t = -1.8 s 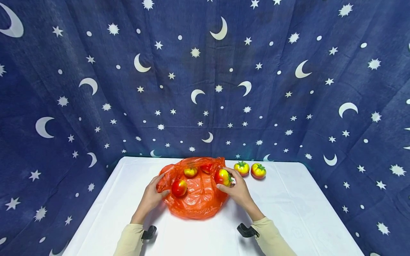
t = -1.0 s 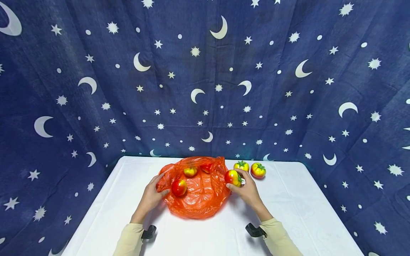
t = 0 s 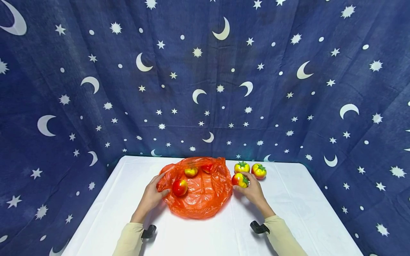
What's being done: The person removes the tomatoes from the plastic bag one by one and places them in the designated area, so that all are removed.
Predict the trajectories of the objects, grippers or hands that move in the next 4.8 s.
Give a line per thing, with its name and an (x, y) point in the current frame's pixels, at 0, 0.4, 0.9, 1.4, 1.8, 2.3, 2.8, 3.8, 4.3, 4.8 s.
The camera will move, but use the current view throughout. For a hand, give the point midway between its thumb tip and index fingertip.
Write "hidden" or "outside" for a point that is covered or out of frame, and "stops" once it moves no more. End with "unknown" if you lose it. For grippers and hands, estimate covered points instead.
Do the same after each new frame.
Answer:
right hand: (239, 181) (240, 182) (242, 183) (241, 183) (244, 182) (245, 181) (246, 176) (235, 175) (224, 182) (213, 183)

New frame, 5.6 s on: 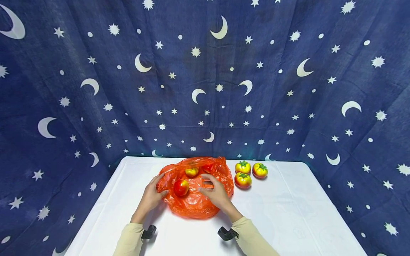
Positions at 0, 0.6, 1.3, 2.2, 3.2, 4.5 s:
red and yellow tomato: (181, 188) (181, 188) (181, 188) (180, 188) (184, 185) (191, 184)
right hand: (201, 183) (190, 184) (184, 187) (182, 189) (184, 185) (191, 183)

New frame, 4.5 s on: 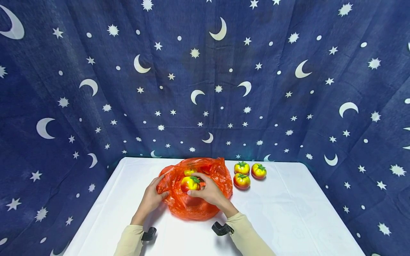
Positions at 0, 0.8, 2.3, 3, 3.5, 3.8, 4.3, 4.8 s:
red and yellow tomato: (190, 185) (201, 183) (225, 186) (240, 182) (249, 182) (253, 182) (258, 181) (260, 182)
right hand: (190, 184) (200, 182) (225, 187) (240, 184) (249, 181) (254, 181) (260, 180) (263, 181)

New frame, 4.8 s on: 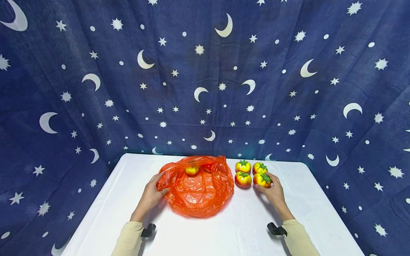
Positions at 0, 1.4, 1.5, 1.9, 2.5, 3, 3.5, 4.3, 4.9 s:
right hand: (264, 180) (264, 181) (265, 181) (266, 177) (253, 178) (237, 177) (220, 179) (204, 178) (198, 174)

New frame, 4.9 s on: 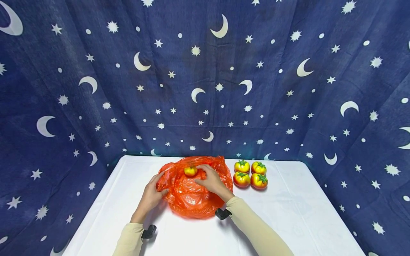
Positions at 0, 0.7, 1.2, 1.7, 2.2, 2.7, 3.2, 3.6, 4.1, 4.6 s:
red and yellow tomato: (191, 171) (191, 170) (191, 170) (190, 170) (190, 171) (189, 174) (189, 176) (188, 178) (190, 181) (196, 182)
right hand: (196, 175) (193, 172) (191, 169) (188, 170) (188, 172) (187, 174) (186, 176) (185, 177) (187, 181) (192, 182)

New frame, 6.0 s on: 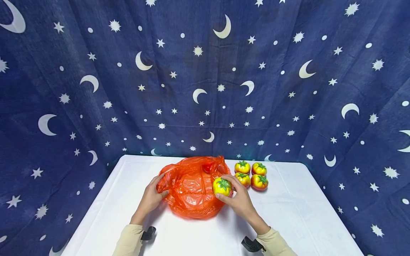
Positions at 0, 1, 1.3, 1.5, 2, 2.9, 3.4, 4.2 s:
red and yellow tomato: (222, 188) (236, 193) (240, 193) stops
right hand: (219, 187) (235, 192) (238, 193) (239, 194) (241, 194) (242, 194) (244, 195) (247, 191)

